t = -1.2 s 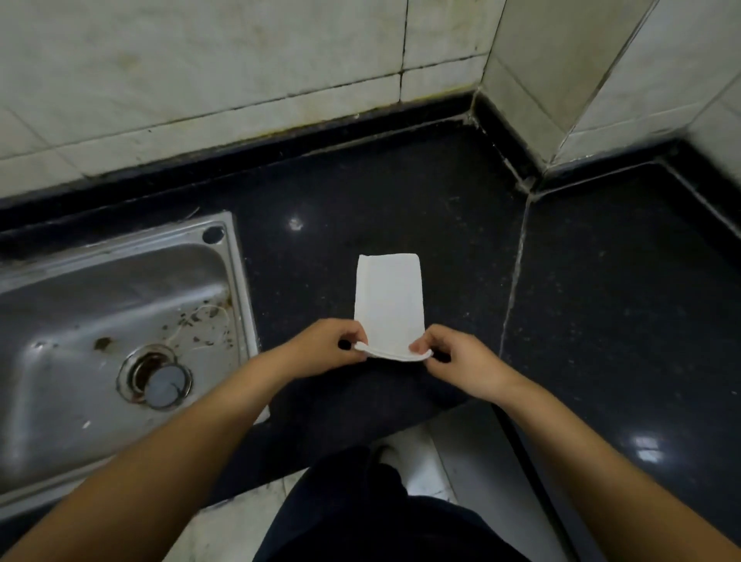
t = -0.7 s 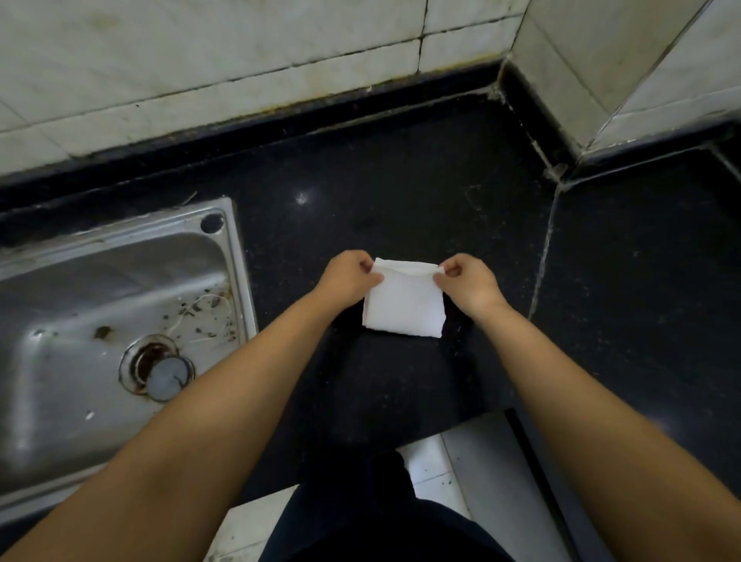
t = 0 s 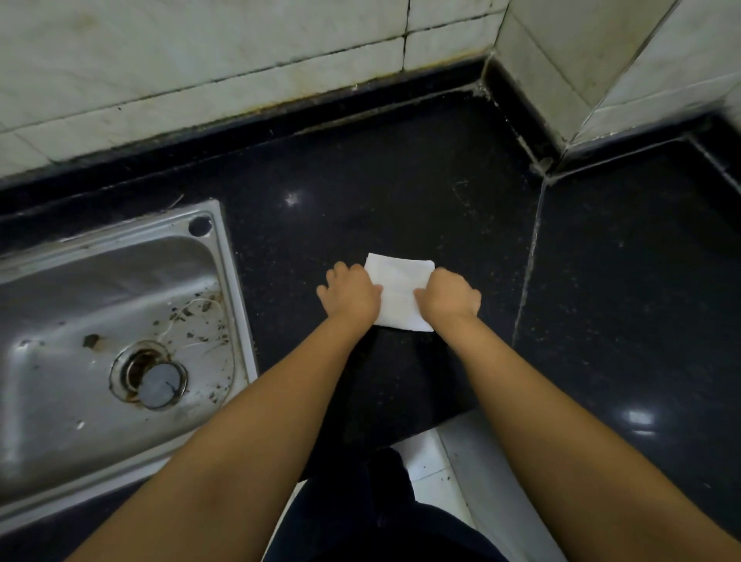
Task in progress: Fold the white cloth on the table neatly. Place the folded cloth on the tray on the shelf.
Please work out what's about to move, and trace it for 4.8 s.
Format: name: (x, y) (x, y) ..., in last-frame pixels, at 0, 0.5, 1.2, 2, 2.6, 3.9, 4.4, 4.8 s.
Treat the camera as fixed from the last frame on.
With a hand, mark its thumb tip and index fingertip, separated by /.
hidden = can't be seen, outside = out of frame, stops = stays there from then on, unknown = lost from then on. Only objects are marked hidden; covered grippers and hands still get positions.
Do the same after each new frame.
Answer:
white cloth: (401, 292) (428, 298) outside hidden hidden hidden hidden hidden
left hand: (375, 281)/(355, 272) (398, 287)/(393, 267) outside unknown
right hand: (426, 286)/(435, 281) (462, 297)/(460, 287) outside unknown

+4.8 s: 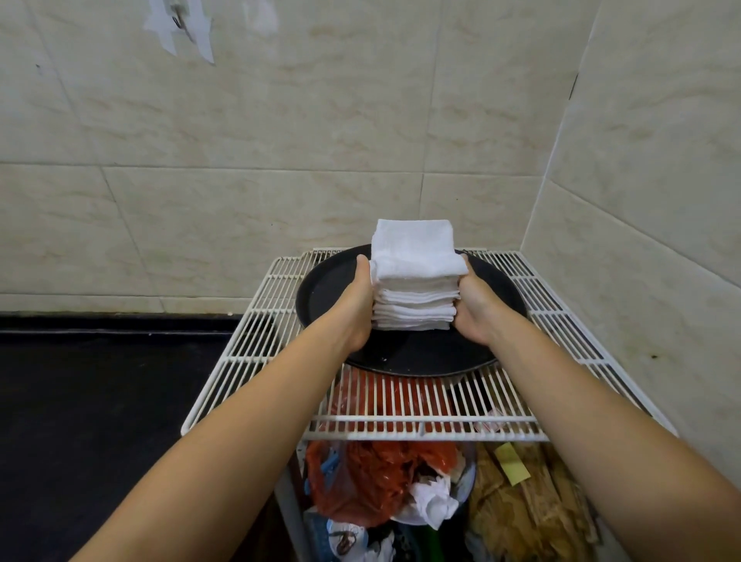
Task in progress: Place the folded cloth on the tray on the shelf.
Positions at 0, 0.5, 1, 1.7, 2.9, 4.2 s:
white cloth: (416, 249) (416, 249) (416, 249) (407, 237) (398, 237) (410, 246)
left hand: (364, 254)/(400, 281) (354, 238)/(384, 275) (396, 227)/(422, 260) (412, 227)/(432, 263) (402, 233)/(413, 226) (363, 248)/(402, 275)
right hand: (455, 259)/(426, 269) (479, 268)/(467, 279) (477, 296)/(493, 306) (460, 275)/(498, 301) (431, 234)/(432, 224) (462, 258)/(426, 268)

